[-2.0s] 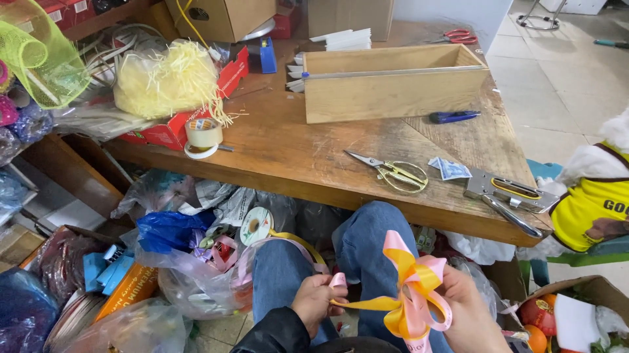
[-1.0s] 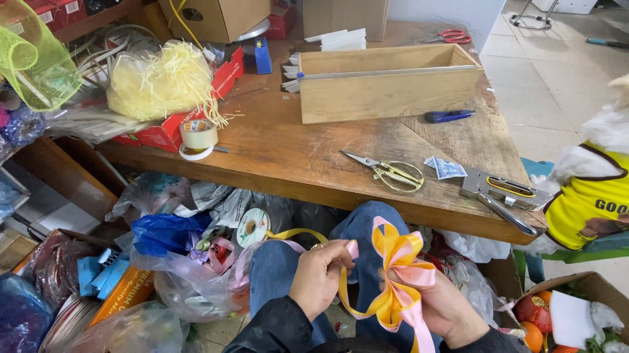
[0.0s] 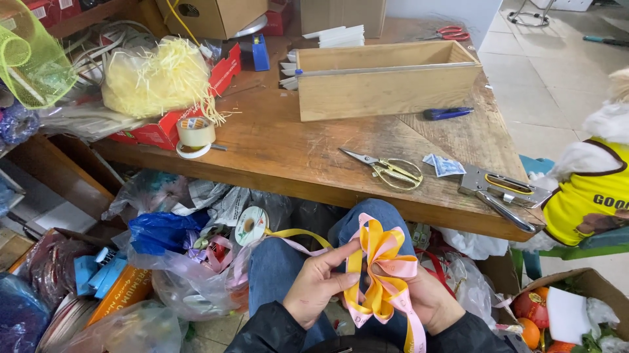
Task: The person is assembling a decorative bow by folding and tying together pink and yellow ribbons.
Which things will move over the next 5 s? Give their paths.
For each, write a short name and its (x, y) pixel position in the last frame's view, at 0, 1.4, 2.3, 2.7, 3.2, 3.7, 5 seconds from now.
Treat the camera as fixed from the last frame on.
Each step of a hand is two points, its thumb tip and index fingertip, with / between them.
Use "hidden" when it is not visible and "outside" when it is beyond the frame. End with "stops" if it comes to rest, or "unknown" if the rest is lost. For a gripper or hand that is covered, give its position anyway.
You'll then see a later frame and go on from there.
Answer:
pink and yellow ribbon bow: (377, 272) (374, 264) (369, 252) (367, 248) (372, 251) (369, 252) (332, 267)
left hand: (359, 278)/(361, 242) (358, 273)/(350, 245) (372, 258)/(360, 242) (380, 258)/(363, 243) (370, 268)/(366, 262) (367, 264)/(358, 263) (336, 269)/(338, 264)
right hand: (375, 266)/(363, 264) (371, 265)/(366, 260) (365, 254)/(374, 237) (364, 249)/(374, 237) (370, 260)/(377, 249) (368, 260)/(381, 246) (476, 276)/(472, 272)

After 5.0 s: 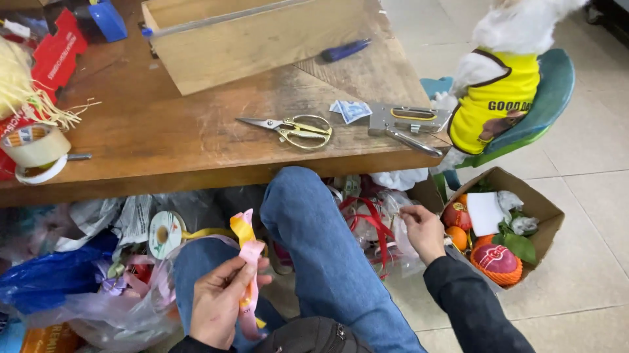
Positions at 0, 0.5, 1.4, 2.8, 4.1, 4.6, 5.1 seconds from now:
pink and yellow ribbon bow: (248, 263) (233, 258) (293, 253) (224, 256) (230, 237) (228, 200) (169, 216)
gold-handled scissors: (288, 128) (288, 128) (288, 128) (288, 128) (348, 167) (336, 179) (324, 191)
gold twist tie: hidden hidden hidden (281, 250) (294, 233) (275, 200) (249, 217)
left hand: (252, 264)/(255, 256) (243, 265)/(247, 253) (302, 275)/(312, 264) (223, 237)/(223, 237) (245, 249)/(252, 242) (239, 209)/(254, 195) (190, 231)/(205, 223)
right hand: (401, 213)/(398, 210) (405, 219)/(407, 220) (312, 211)/(317, 223) (304, 226)/(297, 230) (351, 194)/(354, 195) unknown

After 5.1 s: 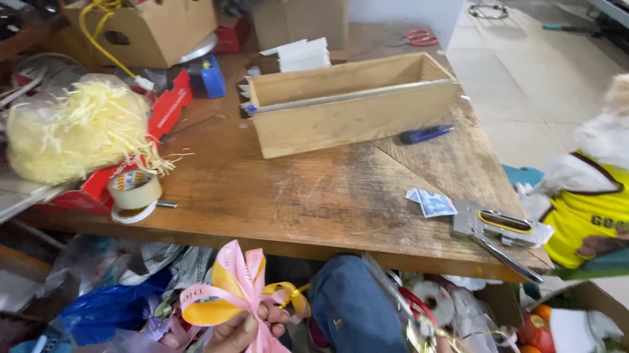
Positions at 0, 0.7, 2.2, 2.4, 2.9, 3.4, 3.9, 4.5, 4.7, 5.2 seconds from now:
pink and yellow ribbon bow: (241, 299) (248, 342) outside outside outside outside outside outside outside outside
gold-handled scissors: (403, 306) (378, 227) stops
gold twist tie: (319, 318) (279, 329) outside outside outside outside outside outside outside outside
left hand: (258, 323)/(272, 312) (258, 346)/(265, 337) outside outside outside outside outside outside outside outside
right hand: (410, 323)/(411, 320) (299, 345)/(293, 325) outside outside outside outside outside outside outside outside

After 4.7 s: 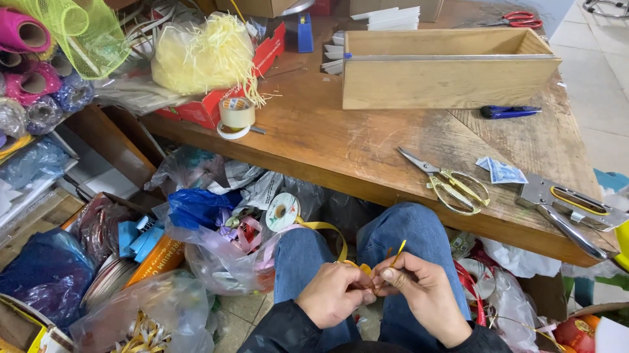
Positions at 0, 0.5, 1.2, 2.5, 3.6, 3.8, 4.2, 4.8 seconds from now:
pink and yellow ribbon bow: (360, 273) (356, 268) (363, 256) (371, 257) (376, 280) (376, 273) (373, 275) (380, 287)
gold twist tie: (391, 263) (385, 261) (383, 278) (392, 276) (384, 273) (383, 268) (390, 265) (405, 260)
left hand: (375, 296)/(368, 295) (381, 299)/(372, 303) (385, 281)/(386, 272) (367, 275)/(373, 260) (383, 280)/(383, 272) (380, 280)/(382, 272) (379, 280)/(379, 275) (359, 254)/(383, 274)
right hand: (386, 269)/(379, 277) (377, 259)/(372, 270) (388, 285)/(385, 272) (405, 275)/(399, 271) (404, 265)/(404, 235) (409, 249)/(402, 243) (400, 256)/(398, 230) (389, 272)/(390, 280)

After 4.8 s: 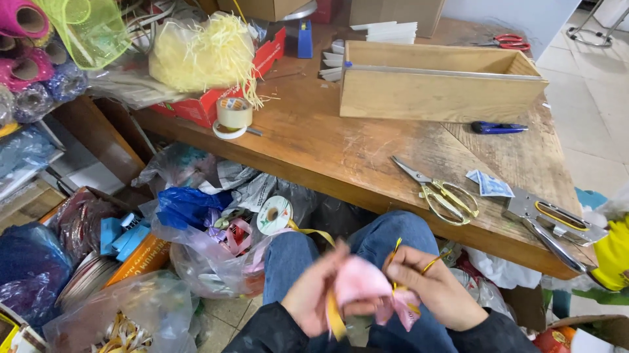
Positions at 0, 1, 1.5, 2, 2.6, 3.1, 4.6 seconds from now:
pink and yellow ribbon bow: (374, 292) (371, 275) (361, 270) (362, 275) (359, 282) (361, 280) (362, 271)
left hand: (353, 259)/(376, 280) (376, 283)/(372, 274) (362, 266)/(364, 261) (370, 276)/(367, 265) (366, 276)/(365, 274) (358, 263)/(364, 257) (365, 272)/(363, 260)
right hand: (382, 277)/(383, 286) (395, 262)/(372, 257) (404, 257)/(403, 248) (410, 260)/(393, 244) (375, 284)/(373, 248) (401, 280)/(390, 251) (387, 269)/(382, 258)

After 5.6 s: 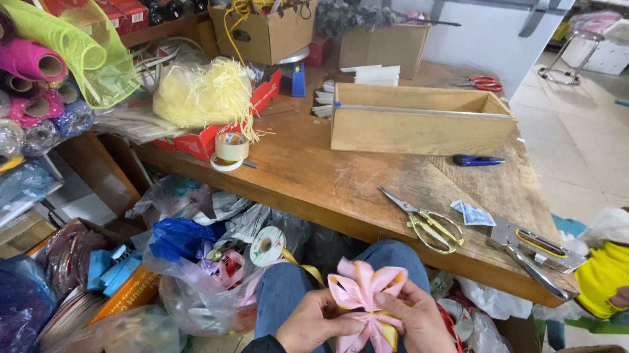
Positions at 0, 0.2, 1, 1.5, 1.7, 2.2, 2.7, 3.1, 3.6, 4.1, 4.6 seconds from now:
pink and yellow ribbon bow: (368, 306) (392, 293) (364, 306) (354, 313) (354, 316) (344, 302) (351, 287) (350, 291) (344, 298) (342, 292) (342, 282)
left hand: (358, 323)/(359, 306) (339, 320)/(338, 302) (349, 289)/(346, 281) (358, 302)/(347, 300) (359, 299)/(355, 299) (326, 266)/(334, 271) (337, 268)/(344, 283) (351, 283)/(351, 292) (334, 279)/(332, 283) (343, 287)/(333, 286) (311, 266)/(308, 264)
right hand: (380, 297)/(378, 281) (399, 286)/(401, 267) (381, 298)/(379, 271) (380, 292)/(371, 284) (383, 301)/(380, 297) (375, 303)/(376, 270) (346, 309)/(349, 296) (359, 301)/(352, 289) (359, 298)/(352, 275) (349, 300)/(353, 291) (390, 274)/(382, 281)

